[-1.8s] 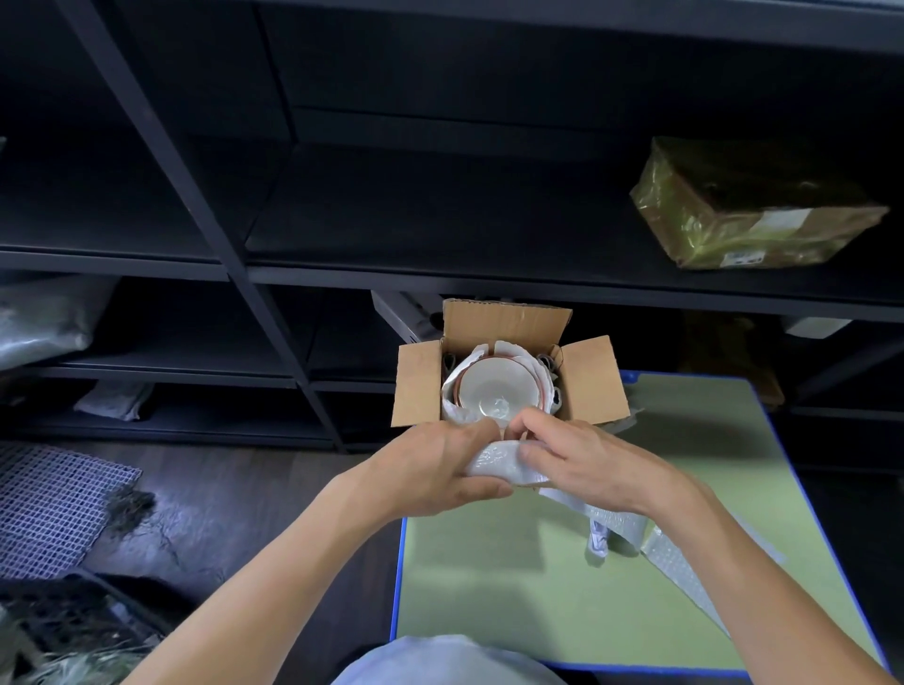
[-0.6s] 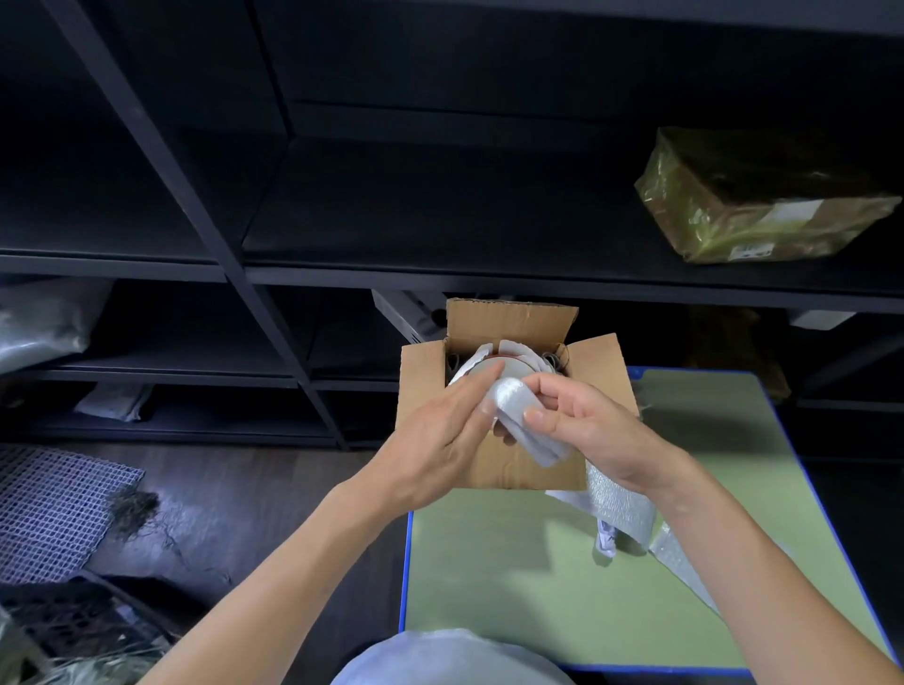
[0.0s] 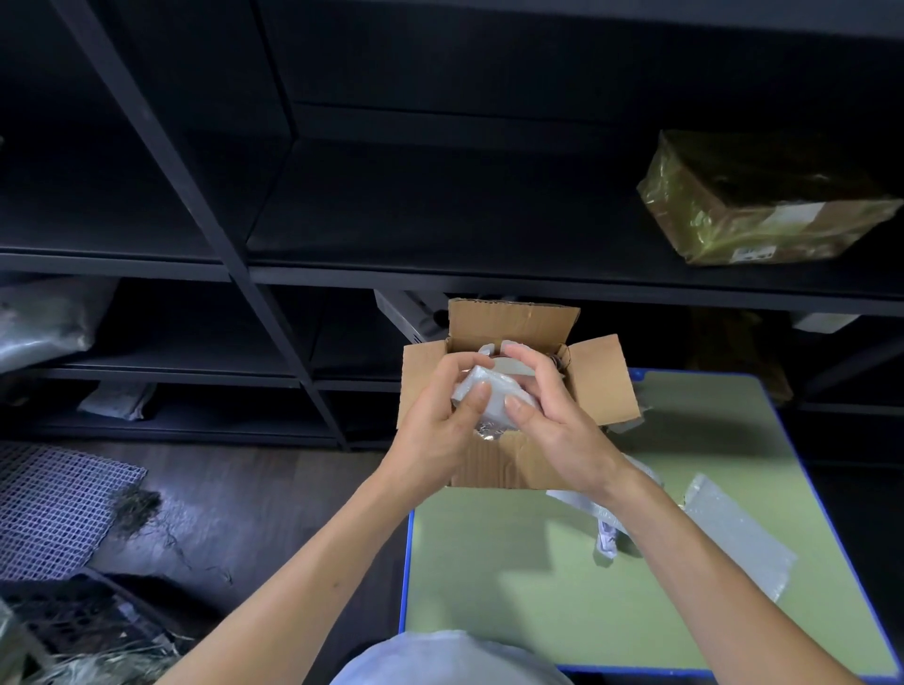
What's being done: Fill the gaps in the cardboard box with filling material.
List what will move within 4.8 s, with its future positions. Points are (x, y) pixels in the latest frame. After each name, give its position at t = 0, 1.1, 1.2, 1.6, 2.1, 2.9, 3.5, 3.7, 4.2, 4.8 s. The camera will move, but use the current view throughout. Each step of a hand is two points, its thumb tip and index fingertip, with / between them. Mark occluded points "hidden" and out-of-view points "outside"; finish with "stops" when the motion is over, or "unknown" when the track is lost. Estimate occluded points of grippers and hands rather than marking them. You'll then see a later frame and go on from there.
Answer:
small bubble wrap piece: (493, 395) (530, 391) (529, 396) (489, 407) (460, 412) (456, 417) (455, 423) stops
left hand: (483, 380)/(490, 362) (451, 401)/(469, 382) (449, 406)/(468, 393) (453, 392)/(472, 392) (438, 384)/(462, 389) (458, 387)/(467, 388) (457, 388)/(463, 390) (454, 389)/(463, 390) (453, 390)/(467, 386) (477, 444)/(487, 440)
right hand: (506, 398)/(496, 353) (534, 399)/(523, 378) (531, 404)/(524, 384) (497, 411)/(496, 386) (466, 400)/(463, 396) (471, 421)/(446, 412) (463, 426)/(469, 439) (454, 426)/(461, 430) (465, 428)/(479, 441) (532, 452)/(515, 449)

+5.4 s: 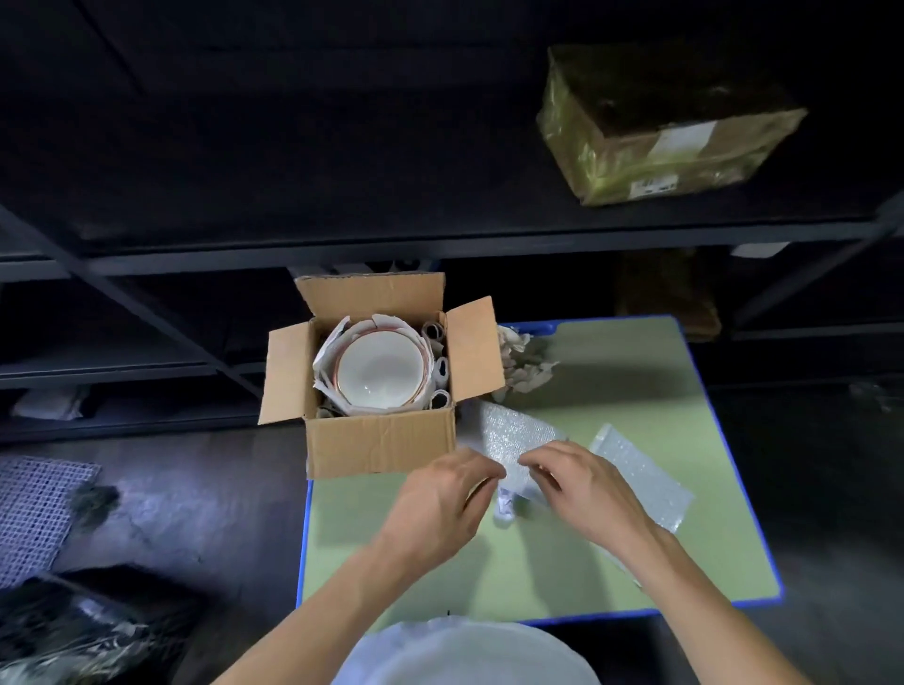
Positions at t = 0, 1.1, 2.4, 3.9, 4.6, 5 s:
bubble wrap sheet: (510, 442) (572, 472) (527, 508) (529, 457) (499, 447) (435, 449)
left hand: (493, 475)/(504, 471) (580, 475)/(553, 407) (540, 486)/(538, 451) (522, 460)/(511, 446) (485, 461)/(481, 428) (429, 469)/(421, 456)
right hand: (535, 469)/(520, 459) (590, 463)/(585, 462) (539, 479)/(525, 446) (534, 446)/(526, 435) (497, 429)/(493, 424) (436, 454)/(431, 434)

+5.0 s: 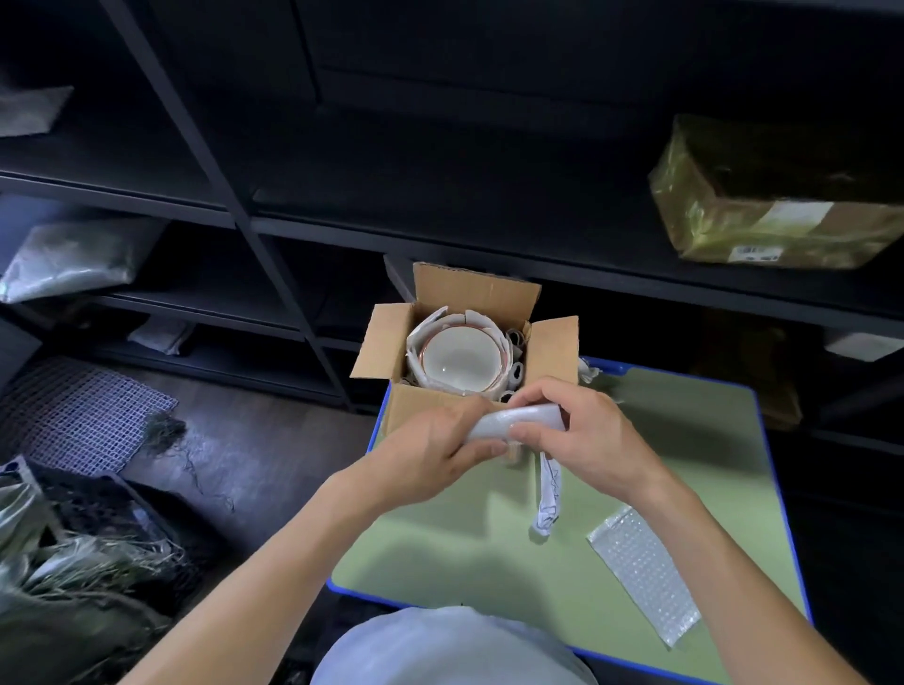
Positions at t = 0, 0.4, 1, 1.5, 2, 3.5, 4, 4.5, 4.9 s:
bubble wrap sheet: (514, 422) (453, 388) (409, 322) (420, 324) (404, 343) hidden hidden (409, 357) (407, 354)
left hand: (503, 440)/(496, 430) (434, 404)/(431, 383) (430, 371)/(409, 339) (437, 367)/(420, 351) (439, 382)/(425, 353) (433, 387)/(415, 373) (436, 391)/(415, 370) (435, 390)/(417, 360) (430, 397)/(414, 384)
right hand: (513, 428)/(512, 410) (469, 394)/(449, 373) (457, 328)/(416, 318) (445, 315)/(422, 321) (430, 342)/(407, 353) (418, 359)/(413, 364) (419, 358)/(413, 362) (417, 350)/(415, 357) (413, 348)/(408, 347)

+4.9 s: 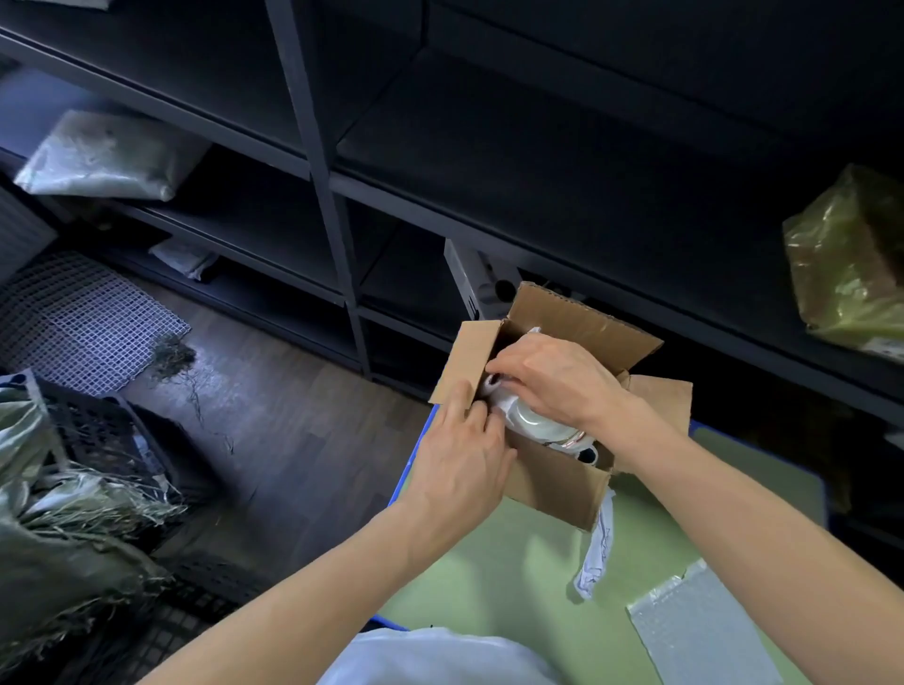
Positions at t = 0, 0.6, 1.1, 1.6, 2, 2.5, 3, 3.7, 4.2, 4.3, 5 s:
left hand: (514, 445)/(491, 418) (495, 372)/(498, 368) (490, 368)/(484, 376) (499, 367)/(492, 375) (490, 374)/(491, 379) (484, 388)/(489, 389) (489, 406)/(482, 417) (486, 410)/(471, 425) (490, 412)/(472, 423) (484, 415)/(469, 429) (590, 515)/(579, 522)
right hand: (499, 379)/(490, 372) (507, 401)/(505, 409) (502, 410)/(496, 415) (496, 412)/(483, 413) (488, 407)/(489, 415) (510, 384)/(501, 372) (496, 376)/(493, 379) (509, 377)/(500, 386) (519, 385)/(502, 384) (533, 393)/(518, 391) (647, 529)/(633, 508)

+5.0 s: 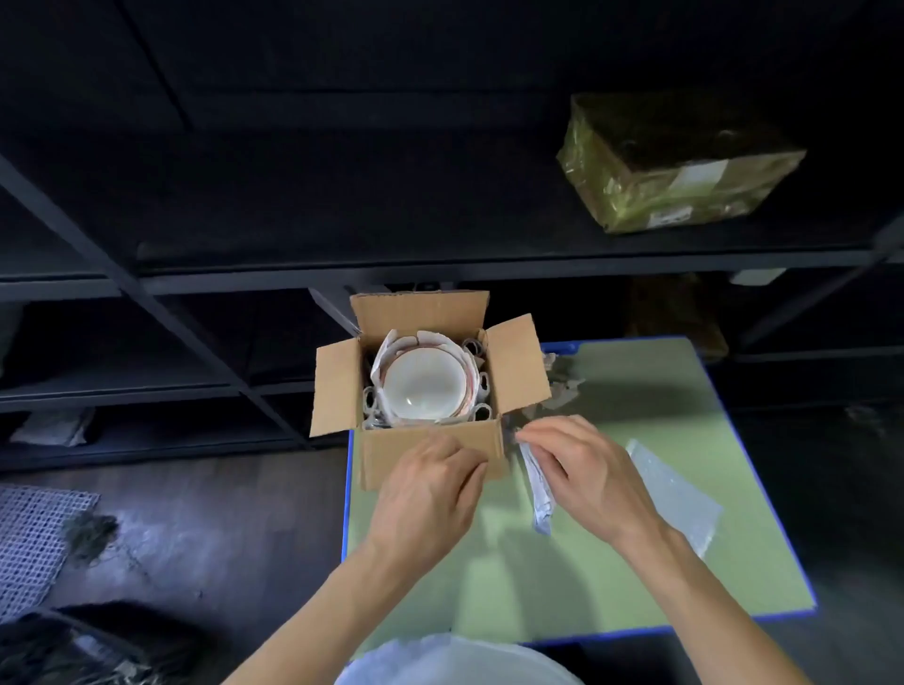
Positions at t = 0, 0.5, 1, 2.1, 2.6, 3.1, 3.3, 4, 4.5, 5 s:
crumpled paper wad: (564, 391) (564, 391) (564, 391) (607, 442) (508, 376) (480, 340) (477, 348) stops
left hand: (480, 461)/(481, 472) (552, 513)/(552, 493) (538, 502)/(531, 474) (596, 449)/(605, 425) (499, 372)/(503, 357) (466, 322)/(473, 319) (468, 325)/(467, 321) (459, 349)/(463, 351) (457, 358)/(459, 356) (470, 359)/(464, 363)
right hand: (539, 448)/(522, 437) (616, 515)/(598, 500) (576, 458)/(563, 439) (602, 445)/(602, 431) (527, 389)/(512, 359) (487, 352)/(486, 330) (495, 378)/(488, 368) (492, 374)/(481, 371) (506, 389)/(484, 385) (495, 393)/(480, 389)

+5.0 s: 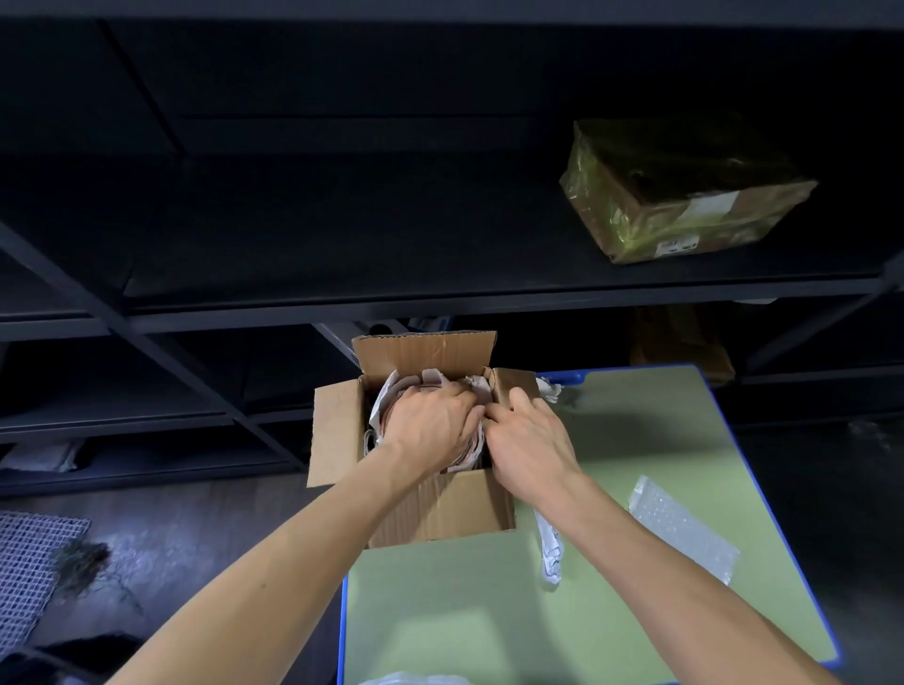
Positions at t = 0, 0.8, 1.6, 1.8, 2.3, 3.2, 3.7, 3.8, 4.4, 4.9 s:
crumpled paper wad: (547, 390) (547, 390) (547, 390) (547, 390) (592, 437) (634, 514) (528, 453) (510, 454) (494, 454) (496, 452)
left hand: (476, 403)/(469, 404) (509, 425)/(504, 428) (585, 509)/(574, 485) (582, 513)/(571, 489) (578, 505)/(568, 475) (615, 507)/(589, 496) (504, 463)/(498, 458) (495, 458)/(487, 432) (481, 455)/(474, 461) (481, 453)/(478, 460)
right hand: (503, 439)/(486, 433) (547, 457)/(528, 427) (592, 436)/(562, 395) (571, 416)/(535, 380) (604, 458)/(575, 434) (609, 517)/(600, 501) (524, 450)/(509, 436) (514, 443)/(496, 432) (501, 439)/(493, 442) (507, 431)/(500, 439)

